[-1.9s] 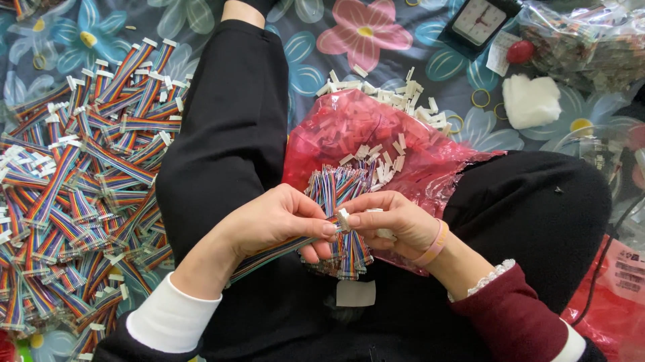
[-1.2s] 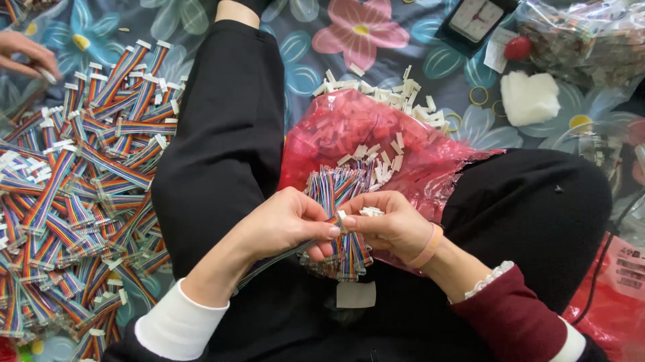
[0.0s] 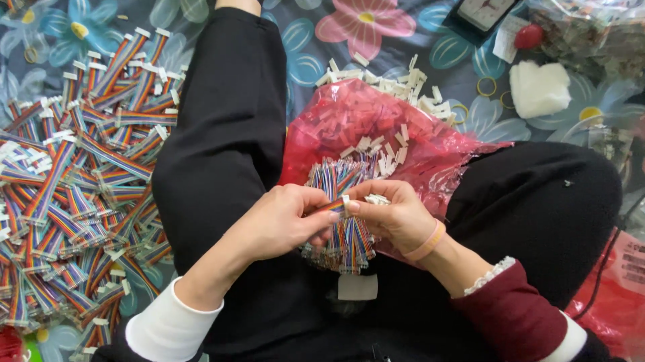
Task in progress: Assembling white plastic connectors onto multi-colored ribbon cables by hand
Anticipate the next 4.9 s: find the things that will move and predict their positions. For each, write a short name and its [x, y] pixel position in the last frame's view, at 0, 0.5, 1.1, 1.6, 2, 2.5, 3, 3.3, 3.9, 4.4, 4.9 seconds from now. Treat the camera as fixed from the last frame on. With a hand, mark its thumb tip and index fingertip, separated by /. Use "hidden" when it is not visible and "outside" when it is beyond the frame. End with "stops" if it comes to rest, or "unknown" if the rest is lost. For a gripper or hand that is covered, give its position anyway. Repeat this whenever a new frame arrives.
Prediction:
rainbow ribbon cable: [321, 210] [317, 215] [282, 209] [277, 220] [130, 177] [126, 202] stops
rainbow ribbon cable: hidden hidden hidden hidden [328, 207] [324, 198] [328, 178] [308, 192] [323, 256] [330, 257] [333, 258]
left hand: [333, 221]/[333, 235] [332, 215]/[338, 229] [331, 210]/[328, 201] [336, 211]/[331, 208] [151, 157]/[145, 148] [340, 210]/[335, 224] [344, 208]/[350, 200] [297, 159]/[310, 155] [347, 211]/[350, 211] [358, 220]/[357, 224] [360, 220]/[359, 227]
right hand: [348, 206]/[347, 200] [345, 208]/[344, 202] [351, 197]/[350, 192] [347, 200]/[347, 197] [332, 242]/[355, 253] [353, 233]/[370, 255] [341, 234]/[350, 245] [337, 246]/[345, 254] [346, 193]/[359, 221] [352, 191]/[349, 204] [343, 198]/[341, 205]

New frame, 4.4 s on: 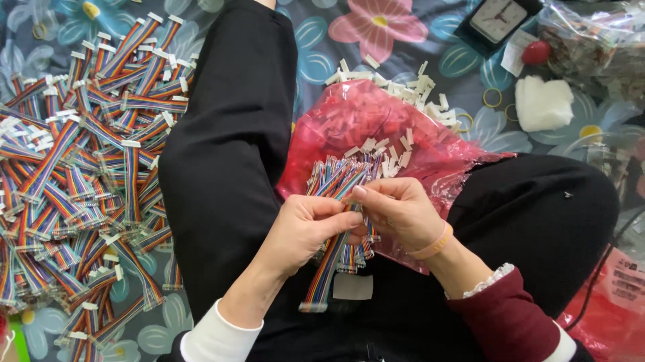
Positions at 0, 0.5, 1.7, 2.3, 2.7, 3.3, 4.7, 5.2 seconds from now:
rainbow ribbon cable: [331, 253] [333, 254] [311, 256] [317, 256] [311, 253] [285, 250] [282, 243] [282, 244]
handful of white plastic connectors: hidden hidden [382, 220] [380, 225] [381, 235] [387, 234] [384, 229] [381, 228]
left hand: [361, 218]/[359, 222] [363, 219]/[361, 225] [351, 231]/[354, 233] [356, 223]/[361, 228] [355, 230]/[359, 233] [338, 240]/[339, 246] [333, 237]/[333, 243] [333, 236]/[333, 242]
right hand: [356, 190]/[353, 202] [347, 195]/[345, 203] [357, 205]/[343, 187] [355, 207]/[345, 191] [357, 223]/[346, 210] [351, 223]/[341, 215] stops

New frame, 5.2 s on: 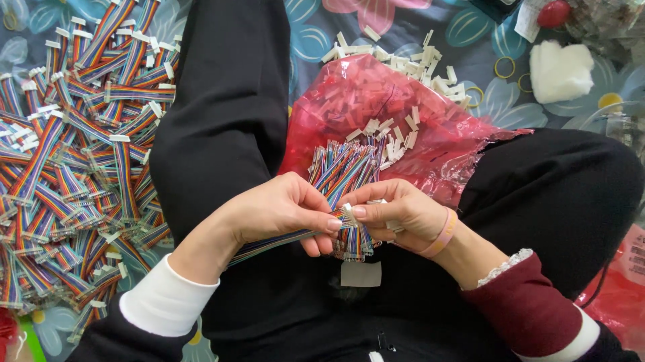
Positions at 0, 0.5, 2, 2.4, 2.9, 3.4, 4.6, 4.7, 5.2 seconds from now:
rainbow ribbon cable: [284, 239] [284, 240] [289, 235] [297, 224] [303, 205] [302, 208] [285, 215] stops
handful of white plastic connectors: [388, 217] [387, 219] [380, 207] [383, 200] [384, 198] stops
left hand: [339, 230]/[339, 235] [338, 231]/[336, 236] [337, 218]/[339, 227] [331, 204]/[335, 208] [331, 201]/[339, 202] [328, 199]/[332, 207] [340, 201]/[335, 211] [339, 201]/[335, 212] [339, 209]/[331, 214]
right hand: [355, 217]/[344, 207] [351, 217]/[342, 209] [346, 208]/[344, 201] [349, 201]/[347, 196] [350, 200]/[348, 194] [348, 202]/[346, 196] [351, 196]/[349, 190] stops

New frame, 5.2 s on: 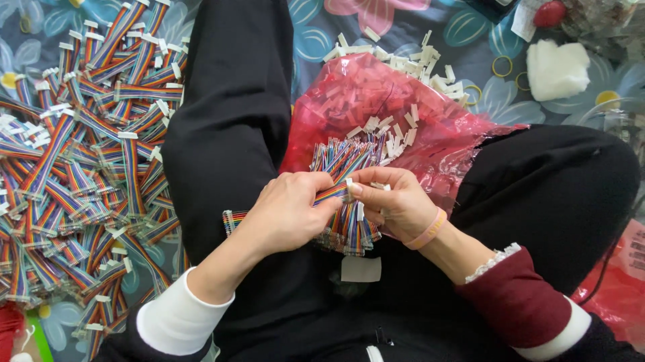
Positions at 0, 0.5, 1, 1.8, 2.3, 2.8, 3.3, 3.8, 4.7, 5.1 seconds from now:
rainbow ribbon cable: [287, 207] [288, 206] [136, 155] [133, 175] stops
rainbow ribbon cable: hidden hidden hidden [339, 178] [346, 153] [329, 137] [315, 151] [318, 146] [338, 223] [342, 228]
handful of white plastic connectors: [381, 188] [382, 188] [388, 183] [400, 175] [371, 222] hidden hidden hidden hidden [401, 201]
left hand: [340, 199]/[332, 205] [331, 191]/[331, 198] [142, 140]/[138, 133] [325, 196]/[318, 210] [320, 202]/[315, 209] [348, 193]/[354, 197] [333, 147]/[340, 144] [336, 144]/[341, 145] [367, 180]/[368, 182] [367, 193]/[366, 195]
right hand: [351, 188]/[349, 182] [352, 192]/[349, 186] [357, 216]/[361, 204] [397, 152]/[379, 149] [342, 197]/[325, 203] [348, 202]/[342, 201] [347, 207]/[348, 210] [350, 204]/[350, 208] [366, 164]/[354, 173] [365, 172]/[356, 173]

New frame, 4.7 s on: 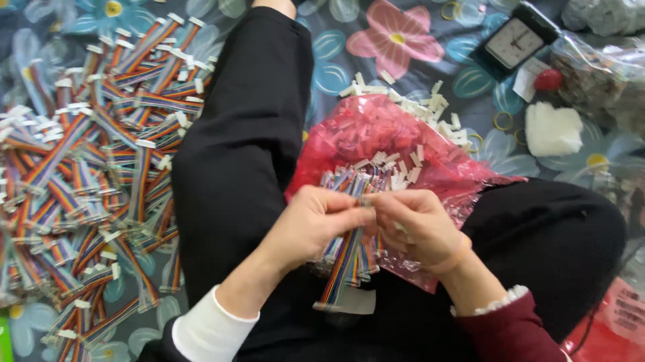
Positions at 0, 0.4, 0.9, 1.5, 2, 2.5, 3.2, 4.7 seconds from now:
rainbow ribbon cable: [343, 254] [346, 260] [343, 261] [341, 261] [344, 263] [346, 268] [346, 266] [324, 255]
left hand: [376, 216]/[376, 217] [373, 227]/[372, 230] [370, 226]/[370, 229] [369, 225]/[368, 233] [368, 228]/[368, 237] [376, 231]/[376, 232] [374, 232]/[374, 237] [360, 223]/[364, 225]
right hand: [374, 199]/[361, 206] [374, 207]/[364, 207] [366, 215]/[361, 208] [370, 212]/[366, 210] [371, 211]/[367, 210] [365, 212]/[358, 214] [362, 208]/[356, 212] [385, 206]/[351, 197]

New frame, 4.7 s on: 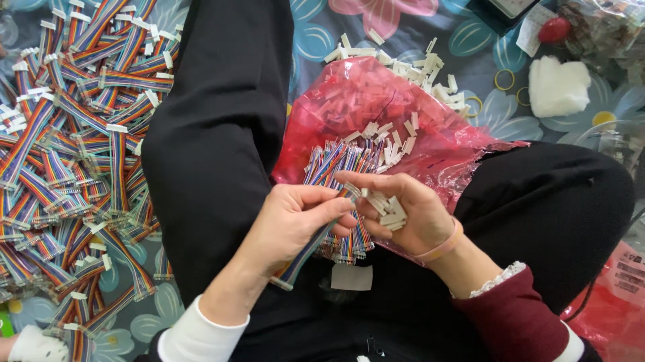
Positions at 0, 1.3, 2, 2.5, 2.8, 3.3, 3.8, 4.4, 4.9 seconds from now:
rainbow ribbon cable: [313, 239] [287, 243] [282, 241] [279, 241] [280, 240] [284, 232] [295, 223] [289, 213] [206, 157]
handful of white plastic connectors: [389, 211] [391, 221] [390, 219] [386, 213] [383, 207] [384, 203] [382, 203] [383, 199] [398, 191]
left hand: [350, 204]/[354, 205] [342, 233]/[343, 233] [340, 228]/[340, 230] [335, 227]/[336, 229] [333, 223]/[333, 229] [333, 218]/[340, 222] [336, 217]/[337, 231] [342, 206]/[335, 216] [249, 163]/[252, 163]
right hand: [377, 183]/[340, 175] [361, 213]/[354, 208] [356, 212]/[346, 205] [354, 214]/[349, 208] [350, 212]/[350, 207] [350, 208]/[350, 205] [348, 207]/[348, 203] [352, 197]/[351, 192] [384, 163]/[372, 167]

